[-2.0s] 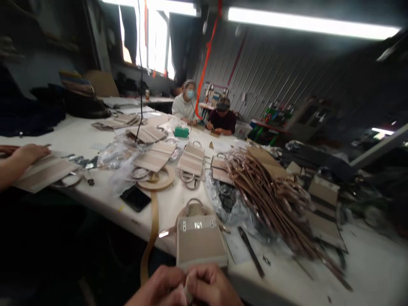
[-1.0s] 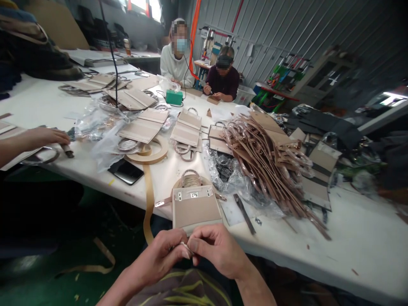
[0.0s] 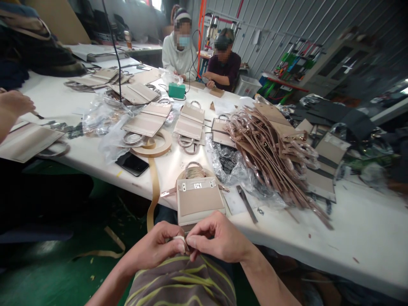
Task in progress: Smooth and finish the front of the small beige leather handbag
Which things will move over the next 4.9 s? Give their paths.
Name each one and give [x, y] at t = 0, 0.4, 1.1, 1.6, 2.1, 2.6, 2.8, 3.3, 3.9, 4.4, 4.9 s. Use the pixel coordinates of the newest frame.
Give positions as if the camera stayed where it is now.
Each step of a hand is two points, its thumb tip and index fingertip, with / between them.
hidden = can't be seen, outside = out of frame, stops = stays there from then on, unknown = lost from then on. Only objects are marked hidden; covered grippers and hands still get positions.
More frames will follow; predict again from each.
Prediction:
tan adhesive tape strip: [182, 243] [183, 243] [183, 241] [183, 240] [183, 240] [184, 228] [187, 224] [184, 225] [189, 227] [185, 233] [190, 226]
left hand: [189, 247]/[183, 260] [190, 248]/[182, 259] [190, 245]/[185, 258] [190, 244]/[181, 257] [184, 246]/[179, 260] [186, 232]/[183, 238] [188, 228]/[182, 236] [189, 227]/[182, 236] [187, 228]/[188, 232] [182, 227]/[176, 230] [181, 229]/[188, 199]
right hand: [186, 244]/[186, 252] [186, 245]/[186, 252] [186, 240]/[185, 249] [189, 244]/[188, 250] [182, 237]/[187, 243] [193, 219]/[192, 224] [198, 226]/[193, 220] [197, 228]/[190, 223] [194, 238]/[186, 232] [196, 247]/[186, 241] [205, 227]/[198, 229]

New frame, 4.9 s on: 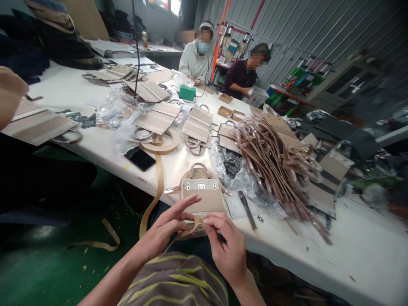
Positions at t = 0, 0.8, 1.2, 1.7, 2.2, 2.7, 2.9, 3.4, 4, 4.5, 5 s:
tan adhesive tape strip: [195, 223] [197, 218] [199, 218] [201, 196] [201, 184] [201, 183] [201, 183] [197, 183] [194, 173] [195, 197] [189, 192]
small beige leather handbag: [203, 198] [203, 198] [203, 198] [200, 208] [198, 207] [198, 207] [198, 208] [197, 208] [197, 205] stops
left hand: [186, 224]/[194, 197] [195, 220]/[183, 227] [199, 227]/[202, 204] [196, 196]/[189, 205] [194, 185]/[192, 189] [194, 185]/[192, 186] [194, 185]/[192, 185] [193, 187]/[190, 191] [193, 169]/[187, 182] [198, 199]/[190, 214] [188, 196]/[189, 208]
right hand: [210, 225]/[204, 226] [209, 218]/[206, 218] [209, 215]/[207, 217] [209, 195]/[208, 199] [206, 185]/[204, 187] [206, 185]/[204, 187] [206, 185]/[204, 187] [200, 185]/[197, 185] [202, 185]/[199, 190] [199, 199]/[197, 185] [206, 192]/[204, 186]

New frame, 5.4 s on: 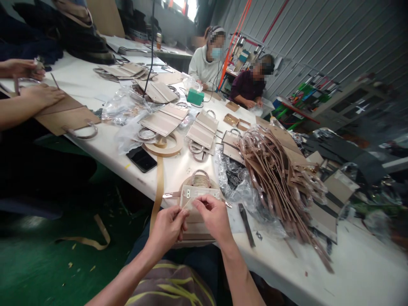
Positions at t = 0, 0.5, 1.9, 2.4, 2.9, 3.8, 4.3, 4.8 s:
tan adhesive tape strip: [189, 204] [188, 200] [193, 215] [196, 208] [200, 201] [220, 212] [217, 203] [216, 204]
small beige leather handbag: [196, 215] [198, 218] [201, 220] [201, 188] [204, 210] [198, 213] stops
left hand: [189, 209]/[186, 224] [191, 205]/[191, 220] [201, 223]/[199, 237] unknown
right hand: [195, 200]/[194, 203] [193, 191]/[190, 194] [191, 195]/[187, 198] unknown

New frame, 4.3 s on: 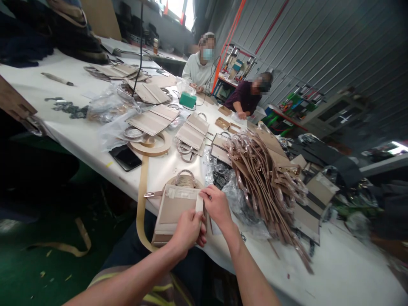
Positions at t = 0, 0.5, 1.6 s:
tan adhesive tape strip: [200, 203] [199, 204] [209, 221]

